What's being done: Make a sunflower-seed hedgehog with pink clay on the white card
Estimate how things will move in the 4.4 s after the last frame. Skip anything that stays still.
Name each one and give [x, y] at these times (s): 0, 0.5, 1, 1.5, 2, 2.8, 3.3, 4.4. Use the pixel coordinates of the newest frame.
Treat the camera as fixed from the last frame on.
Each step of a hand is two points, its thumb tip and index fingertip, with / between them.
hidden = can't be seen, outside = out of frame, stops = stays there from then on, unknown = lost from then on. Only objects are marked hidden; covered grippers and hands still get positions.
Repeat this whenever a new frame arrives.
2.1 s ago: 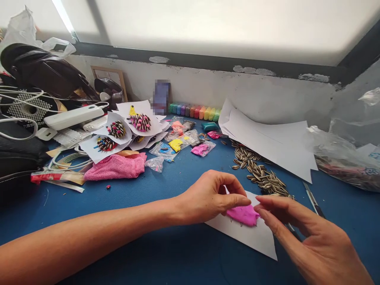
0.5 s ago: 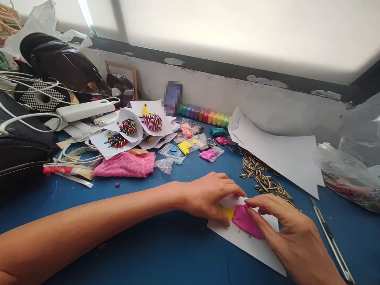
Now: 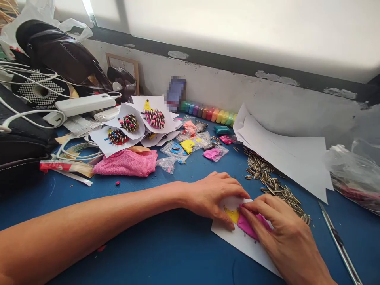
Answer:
left hand: [232, 226]/[248, 205] [233, 228]/[249, 204] [232, 228]/[249, 204] [235, 230]/[251, 205] [238, 233]/[248, 208] [235, 234]/[247, 214] stops
right hand: [244, 209]/[241, 210] [259, 219]/[242, 205] [261, 224]/[241, 213] [260, 224]/[238, 213] [265, 226]/[243, 210] [273, 224]/[246, 209] [271, 225]/[244, 207] [275, 223]/[249, 207]

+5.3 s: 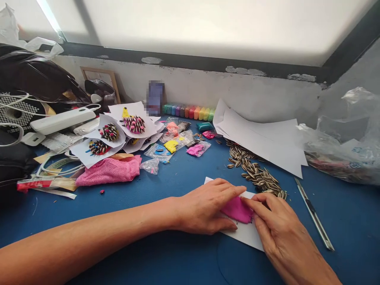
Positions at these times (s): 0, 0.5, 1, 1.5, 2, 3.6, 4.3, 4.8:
left hand: [237, 232]/[251, 190] [238, 233]/[249, 197] [237, 232]/[247, 204] [237, 231]/[249, 204] [237, 231]/[248, 205] [236, 230]/[249, 202] [235, 228]/[244, 200] [235, 229]/[244, 200]
right hand: [253, 211]/[240, 204] [264, 218]/[247, 209] [266, 232]/[248, 217] [263, 244]/[246, 221] [265, 240]/[247, 220] [264, 236]/[263, 241] [247, 221]/[258, 215] [266, 226]/[253, 217]

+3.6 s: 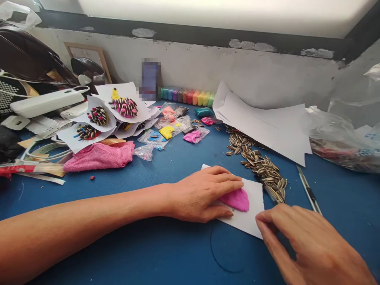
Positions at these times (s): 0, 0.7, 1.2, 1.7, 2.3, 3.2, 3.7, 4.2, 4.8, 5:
left hand: [233, 217]/[248, 189] [231, 215]/[242, 187] [231, 216]/[243, 187] [230, 217]/[242, 188] [231, 217]/[242, 189] [230, 217]/[244, 176] [229, 218]/[241, 173] [230, 218]/[240, 171] [225, 216]/[242, 176] [225, 217]/[241, 177]
right hand: [262, 223]/[260, 228] [244, 208]/[256, 202] [265, 213]/[251, 204] [266, 239]/[233, 212] [266, 235]/[243, 206] [265, 207]/[245, 193] [264, 201]/[239, 191] [253, 197]/[234, 184] [244, 208]/[241, 211] [242, 207]/[241, 210]

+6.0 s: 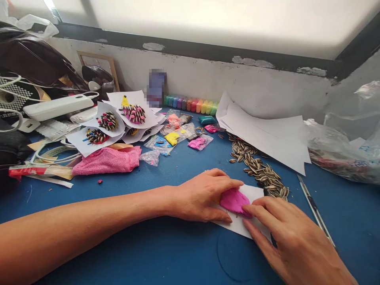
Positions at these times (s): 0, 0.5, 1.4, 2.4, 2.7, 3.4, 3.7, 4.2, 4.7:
flattened pink clay piece: [235, 201] [236, 203] [240, 206] stops
small pink clay scrap: hidden hidden [260, 221] [253, 213] [254, 211] [267, 214] [275, 209] hidden hidden
left hand: [231, 225]/[245, 188] [231, 225]/[248, 205] [232, 225]/[250, 204] [232, 223]/[250, 214] [232, 223]/[251, 210] [232, 221]/[248, 215] [231, 221]/[247, 215] [230, 222]/[247, 216] [229, 223]/[253, 201]
right hand: [249, 215]/[242, 212] [243, 214]/[240, 214] [260, 217]/[261, 226] [258, 210]/[259, 221] [262, 209]/[261, 220] [261, 213]/[269, 230] [277, 201]/[277, 216] [277, 205]/[267, 218] [262, 218]/[250, 218]

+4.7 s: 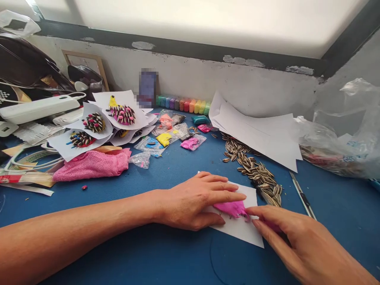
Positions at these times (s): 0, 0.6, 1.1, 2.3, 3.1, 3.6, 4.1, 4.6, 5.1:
left hand: [223, 226]/[246, 201] [224, 225]/[244, 197] [223, 226]/[245, 197] [223, 225]/[242, 197] [223, 224]/[241, 195] [223, 225]/[236, 189] stops
right hand: [255, 219]/[244, 218] [254, 216]/[253, 221] [246, 214]/[254, 221] [248, 210]/[251, 218] [254, 218]/[249, 212] [271, 250]/[240, 211] unknown

